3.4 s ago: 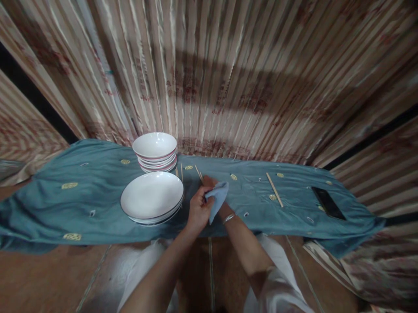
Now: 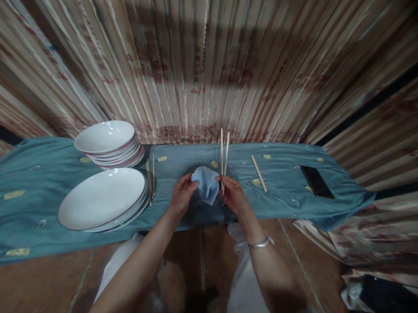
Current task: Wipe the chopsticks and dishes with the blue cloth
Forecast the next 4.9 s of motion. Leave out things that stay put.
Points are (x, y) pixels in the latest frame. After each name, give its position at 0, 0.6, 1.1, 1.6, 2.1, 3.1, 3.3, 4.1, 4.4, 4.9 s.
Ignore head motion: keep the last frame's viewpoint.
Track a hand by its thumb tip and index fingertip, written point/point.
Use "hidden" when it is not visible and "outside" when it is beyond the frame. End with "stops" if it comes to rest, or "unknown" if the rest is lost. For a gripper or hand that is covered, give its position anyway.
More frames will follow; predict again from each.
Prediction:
blue cloth: (206, 184) (200, 194) (183, 181) (186, 181) (190, 184) (191, 185) (182, 180) (186, 183) (177, 176) (195, 188)
pair of wooden chopsticks: (224, 163) (209, 166) (190, 180) (195, 176) (190, 180) (193, 185) (190, 189) (191, 187) (190, 191) (195, 184)
left hand: (200, 183)/(195, 176) (204, 182)/(207, 182) (176, 170)/(190, 174) (188, 188)/(188, 184) (193, 186)/(191, 185) (193, 185)/(189, 188) (183, 177)/(181, 180) (189, 180)/(186, 183) (179, 173)/(177, 175) (198, 186)/(195, 187)
right hand: (221, 178)/(217, 179) (211, 180)/(206, 182) (195, 193)/(191, 200) (199, 190)/(196, 196) (195, 195)/(191, 203) (198, 197)/(194, 207) (197, 200)/(192, 210) (197, 201)/(195, 208) (197, 205)/(196, 212) (198, 198)/(196, 204)

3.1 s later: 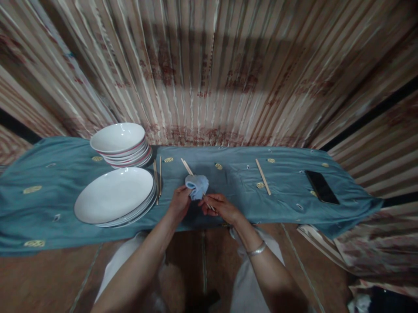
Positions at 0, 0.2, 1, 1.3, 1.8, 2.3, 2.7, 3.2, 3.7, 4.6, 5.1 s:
blue cloth: (197, 185) (188, 180) (193, 183) (184, 176) (201, 188) (184, 175) (199, 185) (184, 175) (200, 186) (199, 184) (184, 175)
left hand: (199, 185)/(195, 188) (190, 177)/(187, 180) (195, 180)/(192, 183) (186, 173)/(183, 175) (203, 187)/(201, 188) (185, 174)/(183, 174) (200, 183)/(199, 184) (184, 174)/(182, 174) (202, 184)/(200, 185) (202, 182)/(199, 183) (185, 175)/(182, 175)
right hand: (204, 197)/(199, 207) (203, 199)/(197, 210) (203, 201)/(200, 208) (203, 205)/(201, 211) (204, 198)/(201, 205) (204, 202)/(200, 213) (206, 196)/(200, 207) (203, 204)/(201, 212) (206, 197)/(201, 206) (208, 195)/(202, 205) (206, 202)/(205, 210)

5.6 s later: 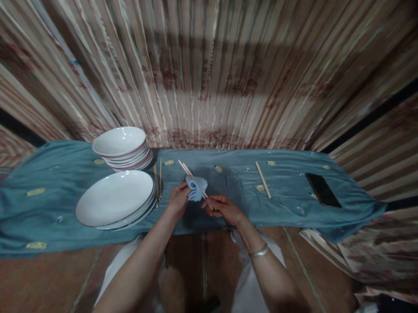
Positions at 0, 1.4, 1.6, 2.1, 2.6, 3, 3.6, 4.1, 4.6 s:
blue cloth: (197, 187) (205, 196) (200, 187) (205, 190) (220, 209) (217, 204) (218, 213) (214, 204) (218, 214)
pair of wooden chopsticks: (197, 187) (206, 195) (199, 184) (203, 183) (222, 203) (217, 203) (224, 192) (213, 204) (229, 187)
left hand: (199, 186)/(196, 186) (209, 193)/(205, 193) (204, 184)/(201, 185) (209, 188)/(206, 188) (224, 210)/(221, 207) (222, 201)/(219, 201) (223, 208)/(219, 212) (219, 199)/(217, 202) (223, 209)/(220, 213)
right hand: (206, 200)/(203, 208) (217, 193)/(212, 197) (216, 197)/(212, 204) (215, 199)/(213, 208) (222, 187)/(218, 188) (216, 189)/(213, 188) (226, 177)/(225, 178) (214, 186)/(214, 189) (232, 176)/(231, 176)

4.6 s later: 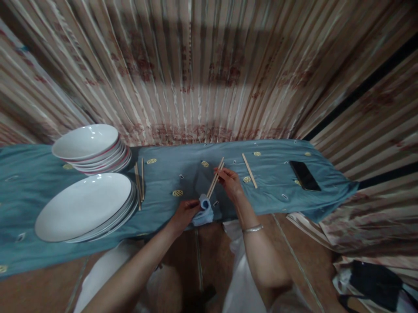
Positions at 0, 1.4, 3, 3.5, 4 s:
blue cloth: (204, 211) (202, 210) (189, 206) (187, 206) (183, 207)
pair of wooden chopsticks: (214, 183) (206, 183) (255, 176) (253, 173) (251, 172)
left hand: (208, 205)/(206, 210) (207, 205)/(205, 209) (191, 200)/(193, 201) (189, 201)/(191, 202) (185, 201)/(187, 204)
right hand: (216, 170)/(215, 170) (206, 178)/(204, 179) (251, 169)/(253, 170) (248, 165)/(251, 168) (245, 166)/(248, 167)

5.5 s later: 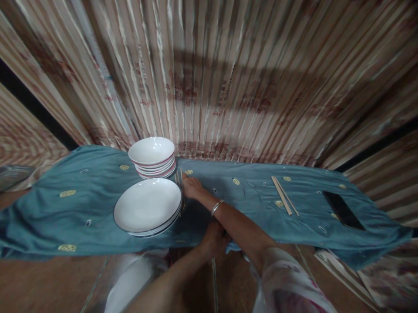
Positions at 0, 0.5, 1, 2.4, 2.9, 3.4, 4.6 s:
blue cloth: (233, 247) (233, 247) (214, 204) (235, 197) (225, 188) (226, 189) (227, 194)
pair of wooden chopsticks: (182, 183) (190, 190) (226, 183) (242, 197) (238, 201) (237, 200) (234, 199)
left hand: (234, 235)/(239, 230) (237, 235)/(236, 233) (217, 202)/(214, 204) (238, 195)/(235, 197) (228, 186)/(225, 187) (228, 185)/(224, 187) (231, 193)/(227, 195)
right hand: (182, 191)/(182, 178) (190, 193)/(188, 189) (223, 189)/(222, 190) (236, 202)/(235, 205) (234, 206)/(232, 209) (233, 202)/(228, 208) (229, 202)/(225, 208)

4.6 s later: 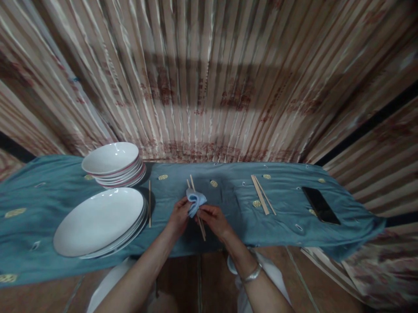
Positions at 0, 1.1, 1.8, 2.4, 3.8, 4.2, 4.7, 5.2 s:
blue cloth: (195, 202) hidden (193, 200) (201, 212) (214, 231) (216, 235) hidden hidden
pair of wooden chopsticks: (197, 208) (194, 209) (197, 211) (201, 212) (213, 219) (216, 214) (219, 212) (224, 209)
right hand: (195, 211)/(194, 217) (192, 213)/(192, 220) (195, 215)/(194, 222) (214, 198)/(211, 201) (213, 194)/(215, 202) (217, 191)/(219, 200) (222, 189)/(219, 194) (228, 187)/(225, 191)

